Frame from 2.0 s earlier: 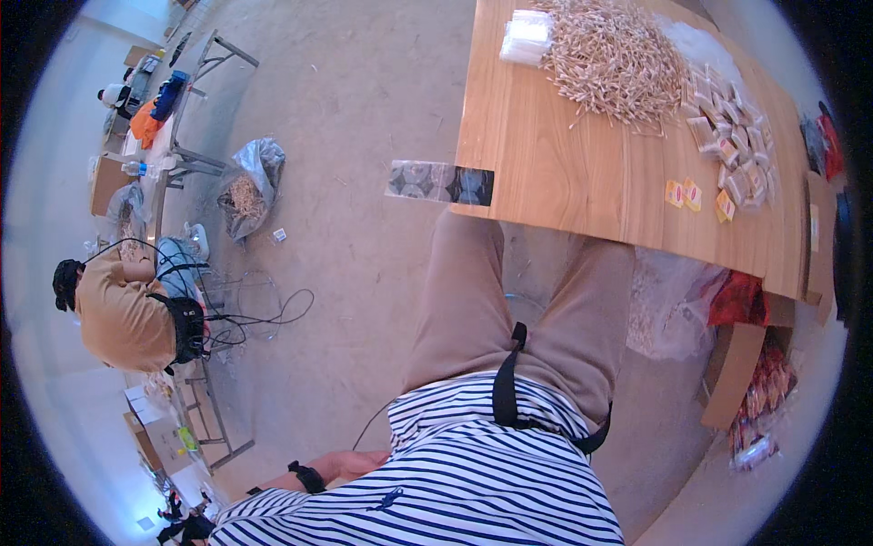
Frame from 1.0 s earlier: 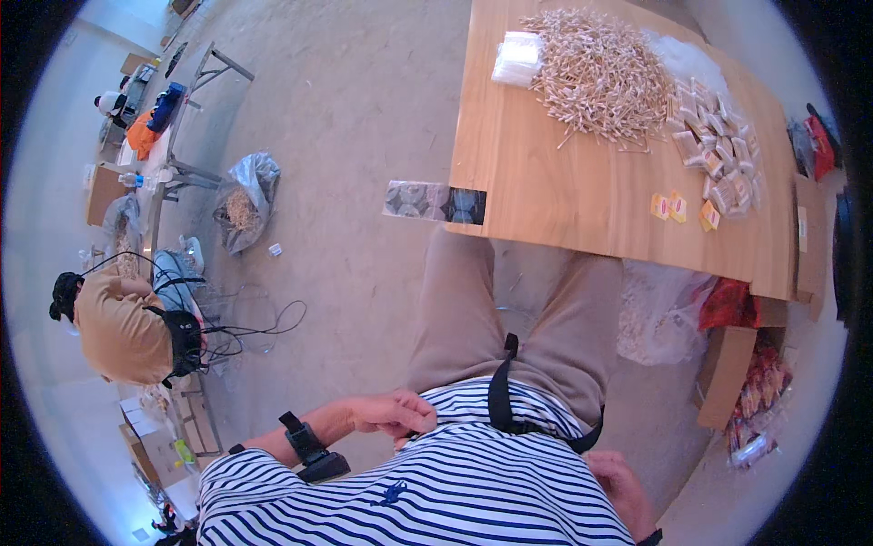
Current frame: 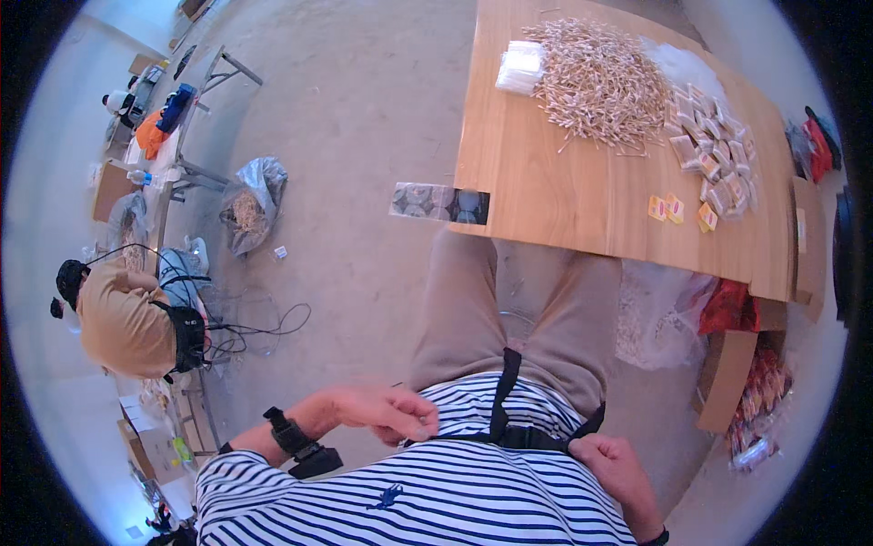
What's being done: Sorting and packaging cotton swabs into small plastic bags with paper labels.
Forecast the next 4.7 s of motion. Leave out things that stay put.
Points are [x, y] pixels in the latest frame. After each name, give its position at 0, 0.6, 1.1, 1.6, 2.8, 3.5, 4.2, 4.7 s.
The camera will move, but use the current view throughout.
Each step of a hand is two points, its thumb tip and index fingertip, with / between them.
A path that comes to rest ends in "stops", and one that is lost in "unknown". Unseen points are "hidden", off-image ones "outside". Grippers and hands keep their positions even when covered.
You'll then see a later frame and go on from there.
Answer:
left hand: [426, 436]/[431, 438] [382, 388]/[383, 383] [500, 334]/[498, 323] [522, 251]/[523, 229] unknown
right hand: [575, 446]/[574, 463] [606, 360]/[611, 365] [644, 296]/[658, 285] [576, 206]/[589, 174] [574, 162]/[571, 157] [568, 195]/[567, 192] [583, 153]/[586, 155] [606, 165]/[605, 166]

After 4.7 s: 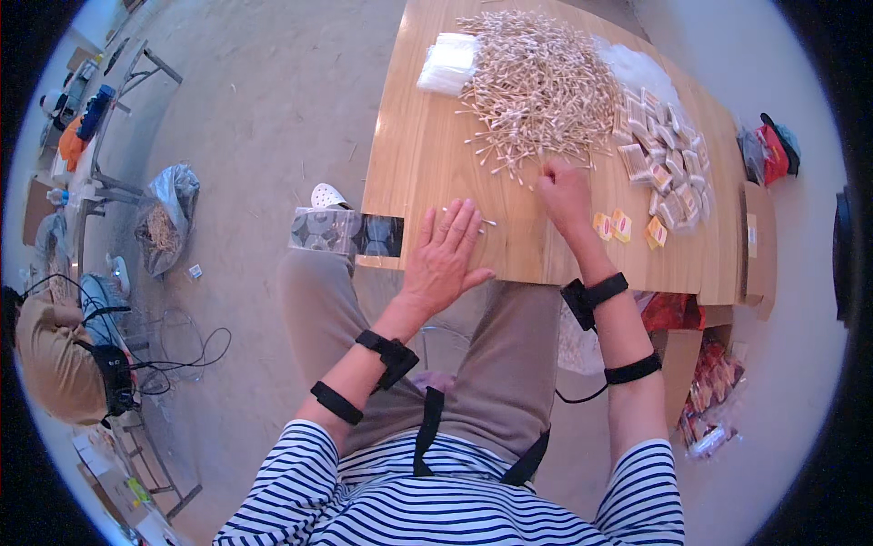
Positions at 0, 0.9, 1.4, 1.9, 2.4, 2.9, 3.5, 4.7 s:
small bunch of cotton swabs: [471, 221] [471, 219] [469, 222] [468, 226] [469, 228] [467, 222] [463, 229] [464, 241]
wooden cotton swab: hidden [486, 196] [472, 210] stops
right hand: [543, 177]/[543, 178] [495, 208]/[495, 205] [495, 209]/[495, 204] [492, 211]/[498, 201] [499, 233]/[504, 233] [493, 232]/[497, 229] [486, 237]/[487, 234] [495, 216]/[501, 210]

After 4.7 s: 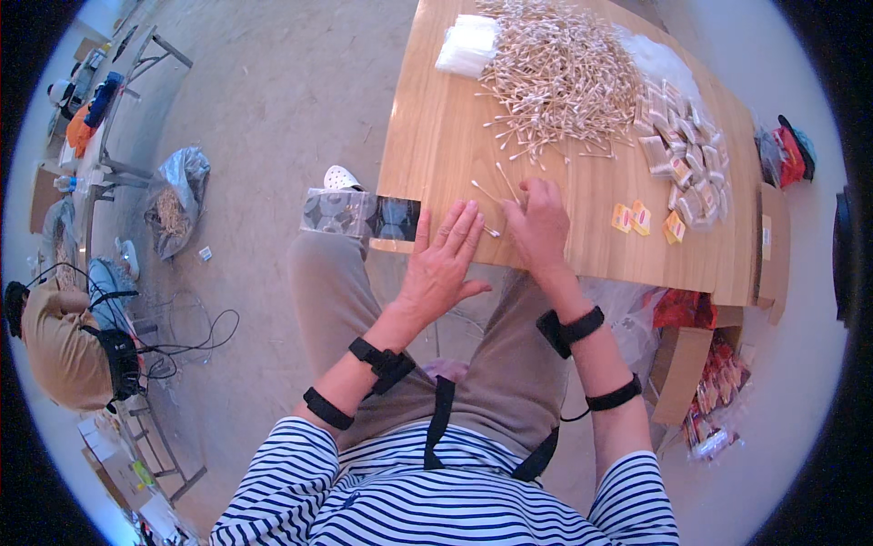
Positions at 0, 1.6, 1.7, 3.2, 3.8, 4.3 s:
wooden cotton swab: hidden hidden hidden [507, 173] [510, 202] hidden
right hand: [514, 202]/[520, 196] [505, 174]/[509, 172] [509, 176]/[513, 175] [530, 173]/[528, 174] [521, 203]/[520, 202] [517, 191]/[514, 187]

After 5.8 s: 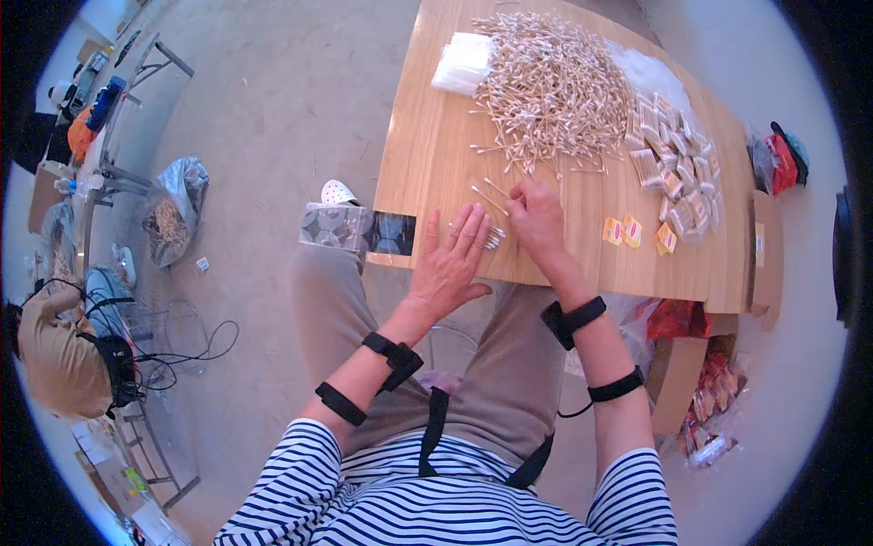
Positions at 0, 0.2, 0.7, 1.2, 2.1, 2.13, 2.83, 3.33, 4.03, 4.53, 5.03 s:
right hand: [514, 203]/[515, 198] [503, 206]/[506, 201] [507, 209]/[512, 207] [542, 172]/[546, 173] [576, 193]/[575, 189] [576, 192]/[575, 188] [561, 183]/[564, 181] [506, 212]/[507, 210] [509, 199]/[512, 196] [512, 201]/[520, 196] [510, 201]/[511, 198]

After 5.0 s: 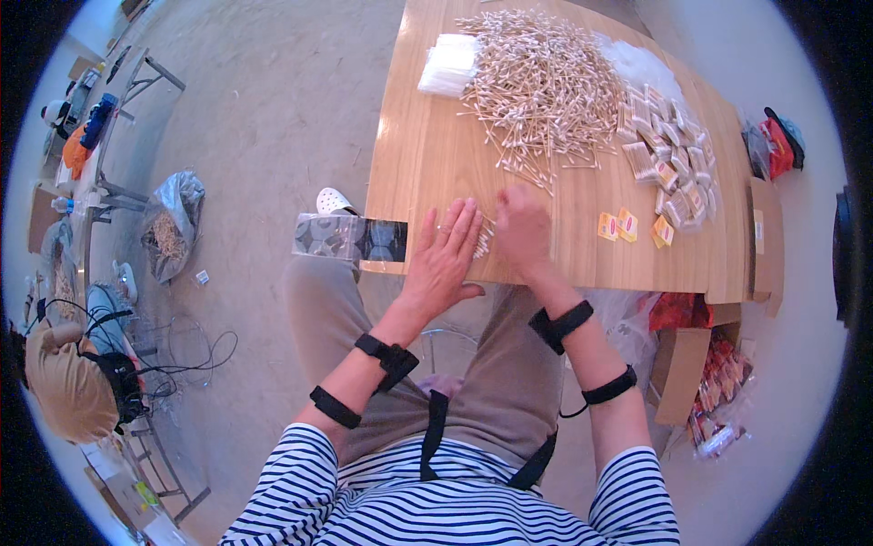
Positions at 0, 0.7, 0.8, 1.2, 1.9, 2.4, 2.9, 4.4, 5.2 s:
small bunch of cotton swabs: [477, 236] [478, 233] [478, 232] [474, 232] [468, 232] hidden hidden [446, 227] [448, 232]
right hand: [503, 202]/[503, 199] [517, 202]/[519, 198] [544, 192]/[547, 190] [507, 212]/[507, 208] [469, 274]/[479, 217] [467, 270]/[481, 217] [457, 257]/[464, 214] [455, 258]/[462, 214] [456, 265]/[463, 216]

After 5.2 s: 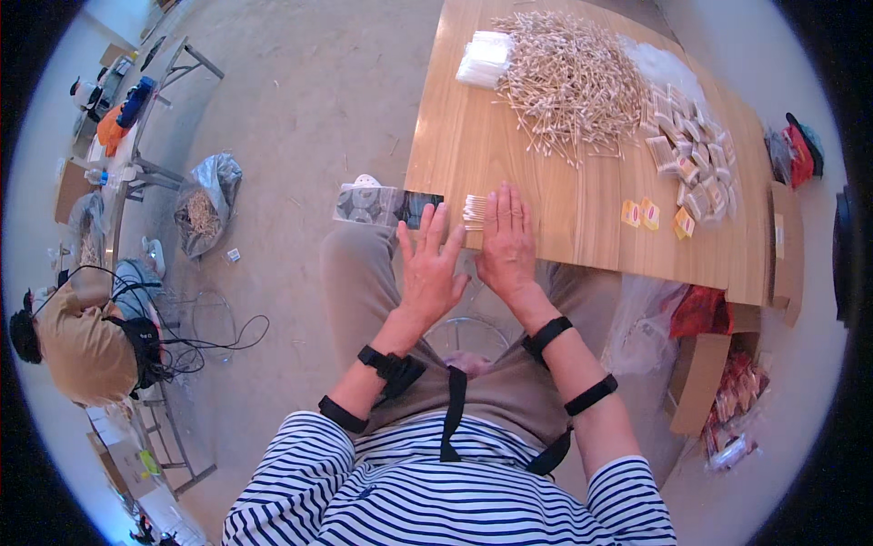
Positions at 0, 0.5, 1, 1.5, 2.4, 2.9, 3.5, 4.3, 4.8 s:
left hand: [465, 277]/[461, 227] [469, 273]/[464, 218] [469, 275]/[471, 218] [469, 269]/[466, 210] [468, 262]/[467, 202] [482, 248]/[470, 197] [456, 187]/[465, 168] [463, 209]/[459, 174] [456, 261]/[456, 205]

